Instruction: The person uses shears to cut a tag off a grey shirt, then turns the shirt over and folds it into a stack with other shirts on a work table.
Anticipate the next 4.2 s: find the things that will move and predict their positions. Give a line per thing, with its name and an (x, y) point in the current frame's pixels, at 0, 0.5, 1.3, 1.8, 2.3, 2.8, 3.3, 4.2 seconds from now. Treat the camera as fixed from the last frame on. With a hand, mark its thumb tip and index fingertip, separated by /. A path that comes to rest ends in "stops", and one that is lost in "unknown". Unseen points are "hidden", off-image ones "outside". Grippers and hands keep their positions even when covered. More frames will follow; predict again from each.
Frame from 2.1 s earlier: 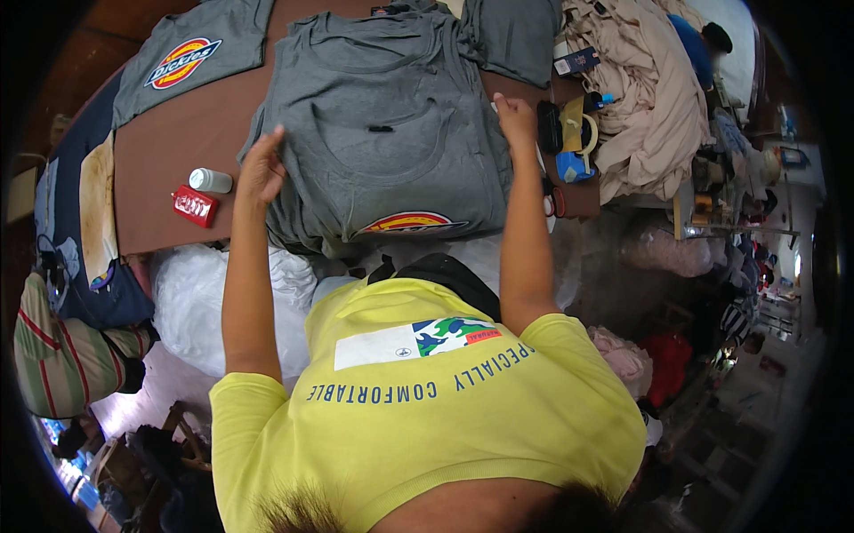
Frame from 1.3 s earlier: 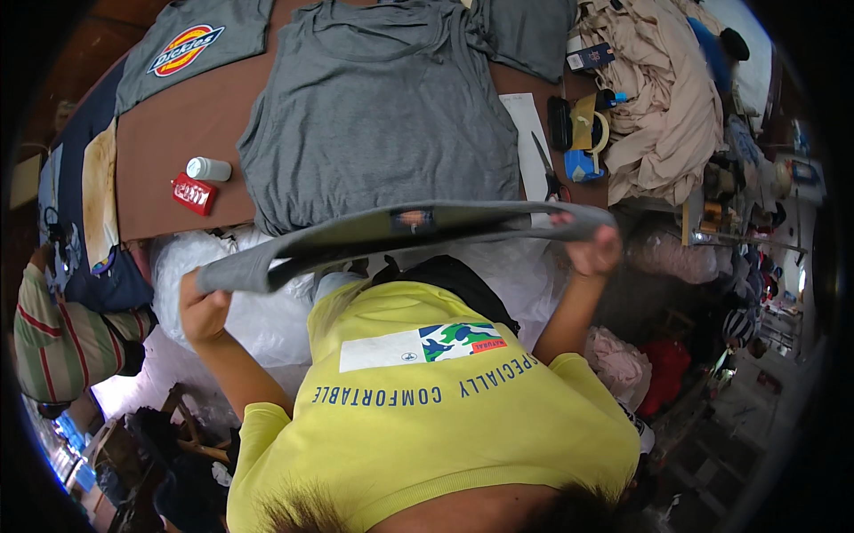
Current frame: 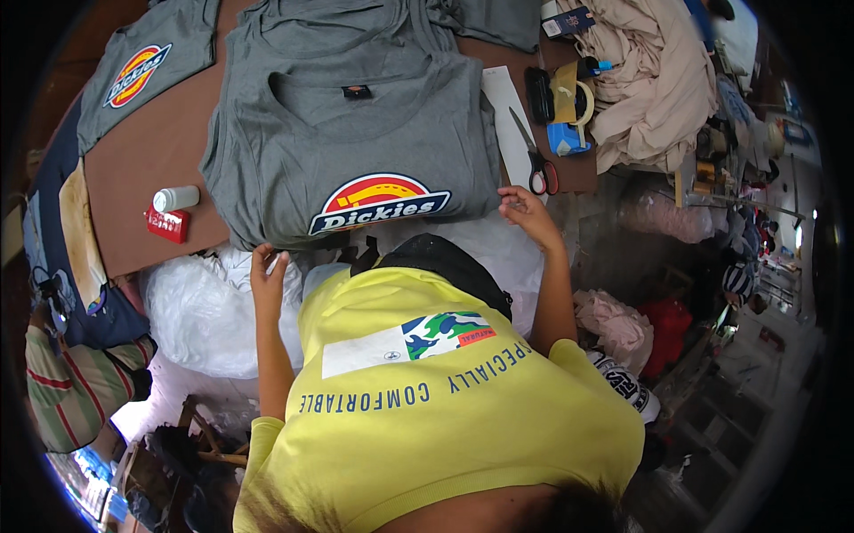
left hand: (284, 254)/(277, 248) (283, 256)/(275, 250) (282, 267)/(271, 256) (240, 257)/(234, 263) (321, 221)/(318, 192) (292, 106)/(278, 72) (266, 72)/(249, 69) (462, 213)/(475, 163)
right hand: (502, 206)/(500, 194) (490, 205)/(499, 192) (490, 221)/(496, 209) (503, 216)/(511, 208) (417, 211)/(411, 183) (428, 96)/(431, 64) (424, 48)/(431, 45) (412, 37)/(432, 36)

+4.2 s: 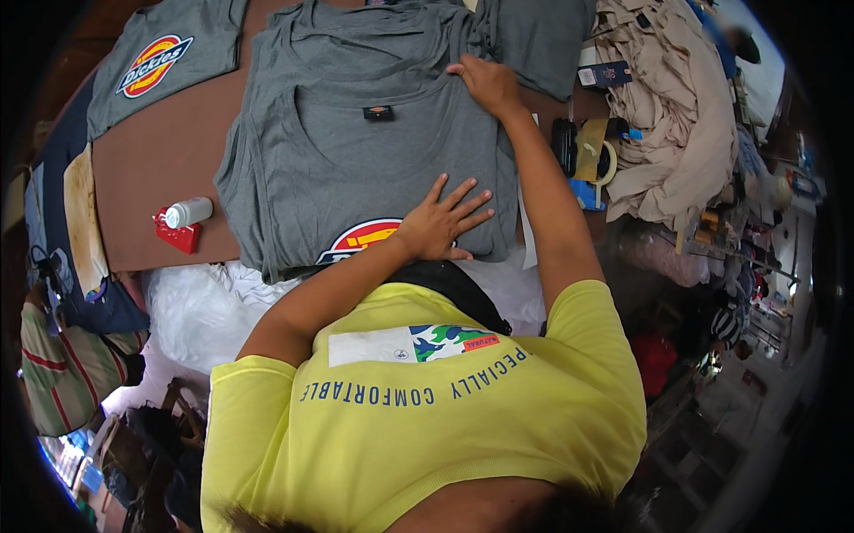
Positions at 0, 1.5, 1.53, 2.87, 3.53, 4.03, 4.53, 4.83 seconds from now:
left hand: (473, 258)/(492, 211) (296, 66)/(269, 74) (296, 63)/(270, 70) (320, 106)/(310, 91) (276, 83)/(264, 74) (275, 279)/(262, 267) (233, 262)/(231, 262) (233, 265)/(227, 255)
right hand: (448, 71)/(468, 71) (449, 76)/(462, 69) (449, 76)/(463, 69) (450, 76)/(459, 68) (457, 76)/(470, 66) (496, 258)/(505, 239) (499, 249)/(504, 245) (505, 251)/(512, 243)

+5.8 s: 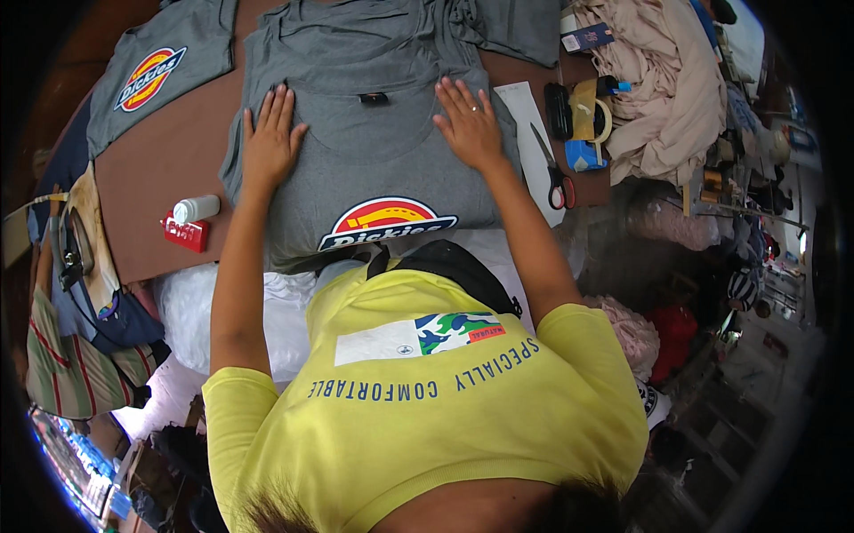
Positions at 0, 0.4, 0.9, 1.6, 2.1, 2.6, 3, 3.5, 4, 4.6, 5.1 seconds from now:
grey Dickies tank top: (380, 176) (382, 176) (386, 175) (373, 175) (382, 175) (379, 167) (384, 164) (363, 115) (361, 127) (358, 137) (364, 140)
left hand: (305, 125)/(289, 92) (297, 76)/(277, 78) (390, 131)/(391, 110) unknown
right hand: (437, 120)/(440, 88) (451, 78)/(452, 62) (441, 74)/(453, 64) (442, 47)/(447, 47) (449, 72)/(459, 58) (454, 47)/(461, 43) (451, 62)/(459, 52) outside unknown

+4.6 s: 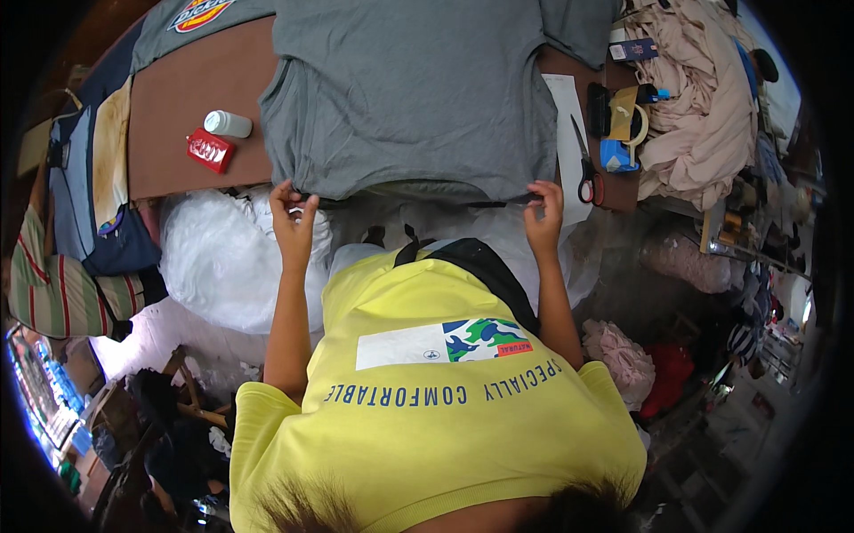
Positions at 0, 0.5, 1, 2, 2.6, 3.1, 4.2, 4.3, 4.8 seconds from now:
grey Dickies tank top: (407, 87) (411, 92) (413, 94) (419, 75) (431, 61) outside outside stops
left hand: (314, 197)/(299, 184) (289, 193)/(293, 195) (293, 196)/(296, 195) (162, 81)/(195, 52) (166, 109)/(130, 36) unknown
right hand: (531, 200)/(532, 186) (526, 186)/(530, 184) (522, 193)/(528, 190) (617, 68)/(585, 60) (677, 128)/(683, 60) unknown

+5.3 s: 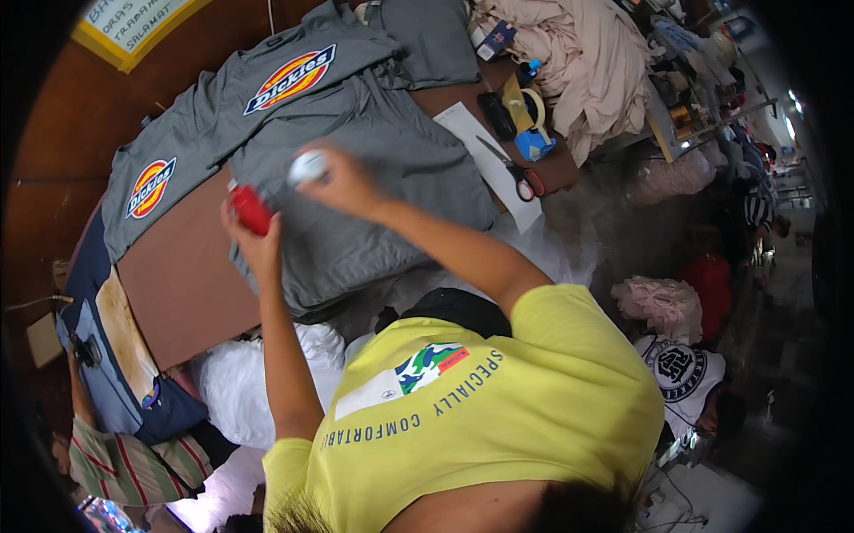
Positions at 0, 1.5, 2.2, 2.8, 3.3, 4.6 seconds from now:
grey sleeveless shirt: (374, 200) (374, 200) (348, 207) (327, 280) (326, 203) (332, 215)
small white bottle: (308, 167) (479, 113) stops
red pouch with white lettering: (250, 209) (509, 96) (505, 102) stops
left hand: (277, 216)/(227, 202) (487, 91)/(500, 75) (260, 260)/(244, 263) (120, 254)/(120, 253) (255, 258)/(236, 245) (262, 324)/(268, 325)
right hand: (304, 191)/(308, 159) (476, 131)/(501, 100) (471, 205)/(469, 196) (569, 81)/(557, 72) (454, 187)/(446, 172) (493, 221)/(494, 214)

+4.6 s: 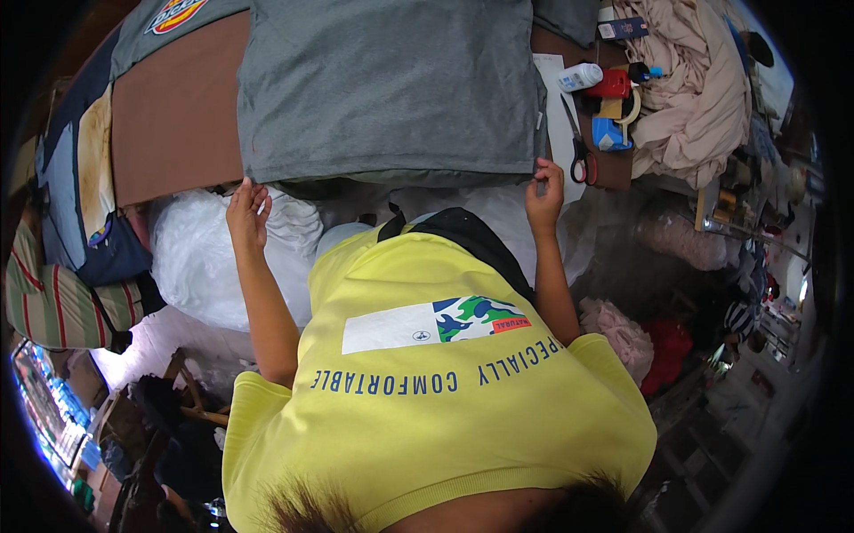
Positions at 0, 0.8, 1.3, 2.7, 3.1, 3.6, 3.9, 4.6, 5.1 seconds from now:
grey sleeveless shirt: (390, 87) (384, 87) (383, 57) (393, 56) (396, 54) (402, 55) (398, 72) (396, 62) (396, 45)
left hand: (245, 180)/(251, 184) (253, 187)/(240, 174) (228, 136)/(223, 129) (340, 118)/(341, 103) (402, 120)/(400, 94) (400, 120)/(397, 101) (393, 180)/(395, 167) (399, 151)/(390, 138) (360, 28)/(353, 10)
right hand: (533, 181)/(539, 176) (532, 177)/(532, 160) (541, 120)/(542, 117) (548, 123)/(548, 110) (518, 121)/(528, 101) (517, 121)/(522, 101) (533, 158)/(525, 144) (406, 49)/(394, 43) (470, 60)/(462, 55)

